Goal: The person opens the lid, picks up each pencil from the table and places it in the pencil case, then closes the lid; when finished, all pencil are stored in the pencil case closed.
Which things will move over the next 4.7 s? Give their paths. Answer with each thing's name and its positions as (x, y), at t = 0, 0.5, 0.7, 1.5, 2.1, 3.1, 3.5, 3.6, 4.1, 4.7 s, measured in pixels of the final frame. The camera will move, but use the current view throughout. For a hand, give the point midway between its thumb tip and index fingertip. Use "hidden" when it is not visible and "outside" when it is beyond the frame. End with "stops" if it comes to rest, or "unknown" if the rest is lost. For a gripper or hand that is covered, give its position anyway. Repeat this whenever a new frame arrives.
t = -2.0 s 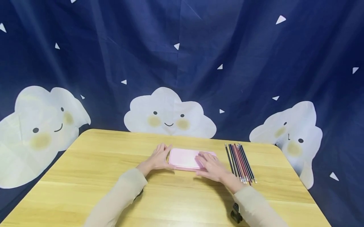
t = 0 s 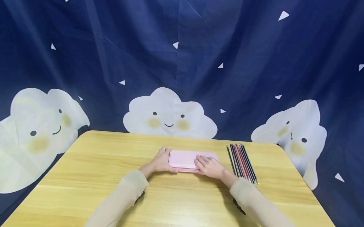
right hand: (195, 165) (201, 159) (208, 150) (215, 147) (212, 156) (214, 156) (224, 156) (228, 156) (249, 158) (253, 164)

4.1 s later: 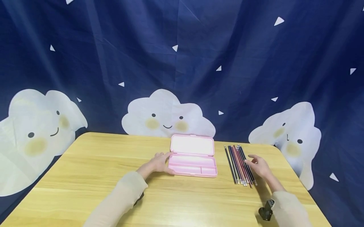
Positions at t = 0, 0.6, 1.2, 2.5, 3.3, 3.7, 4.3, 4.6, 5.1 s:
dark blue pencil: (249, 165) (250, 165) (252, 160) (215, 153) (191, 161) (190, 163) hidden hidden hidden
right hand: (247, 159) (251, 165) (253, 163) (218, 156) (195, 162) (194, 164) (195, 165) (195, 162) (208, 158)

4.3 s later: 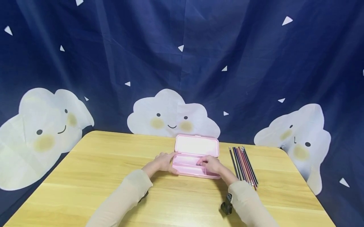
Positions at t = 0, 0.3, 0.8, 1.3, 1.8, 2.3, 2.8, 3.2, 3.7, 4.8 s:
black pencil: (251, 166) (251, 166) (251, 166) (251, 166) (251, 166) (251, 166) (254, 166) (256, 167) (255, 163) (223, 157)
right hand: (198, 166) (199, 163) (212, 159) (225, 158) (241, 158) (251, 163) (254, 165) (255, 166) (255, 163) (223, 159)

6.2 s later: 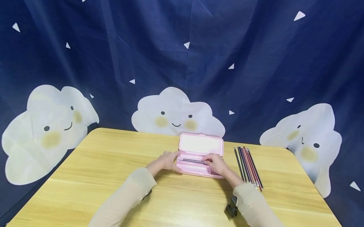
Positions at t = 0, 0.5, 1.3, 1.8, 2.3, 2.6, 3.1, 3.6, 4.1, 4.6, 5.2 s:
dark glossy pencil: (255, 167) (255, 167) (255, 167) (255, 167) (255, 167) (255, 167) (255, 167) (258, 167) (259, 167) (259, 162) (244, 157)
right hand: (203, 163) (202, 164) (204, 162) (218, 161) (233, 161) (240, 161) (254, 165) (257, 167) (260, 168) (260, 164) (245, 159)

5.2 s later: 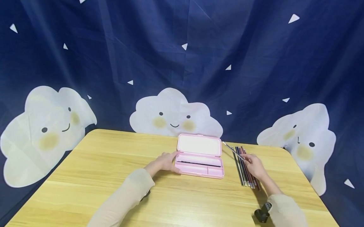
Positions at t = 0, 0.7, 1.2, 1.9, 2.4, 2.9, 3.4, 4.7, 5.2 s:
dark glossy pencil: (242, 157) (224, 156) (218, 157) (204, 159) (199, 161) stops
right hand: (243, 158) (225, 158) (218, 159) (205, 160) (201, 162) (201, 162) (201, 162) (229, 159) (241, 162)

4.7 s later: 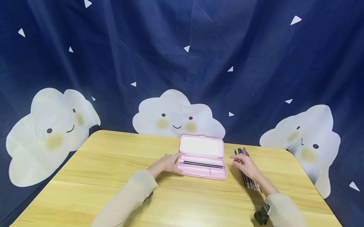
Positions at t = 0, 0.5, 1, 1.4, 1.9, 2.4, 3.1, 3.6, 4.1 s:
red pencils: (246, 153) (246, 153) (246, 153) (254, 170) (257, 169) (259, 168) (241, 158) (229, 154) (216, 158)
right hand: (232, 161) (243, 163) (252, 165) (255, 168) (258, 169) (259, 167) (243, 158) (230, 157) (215, 160)

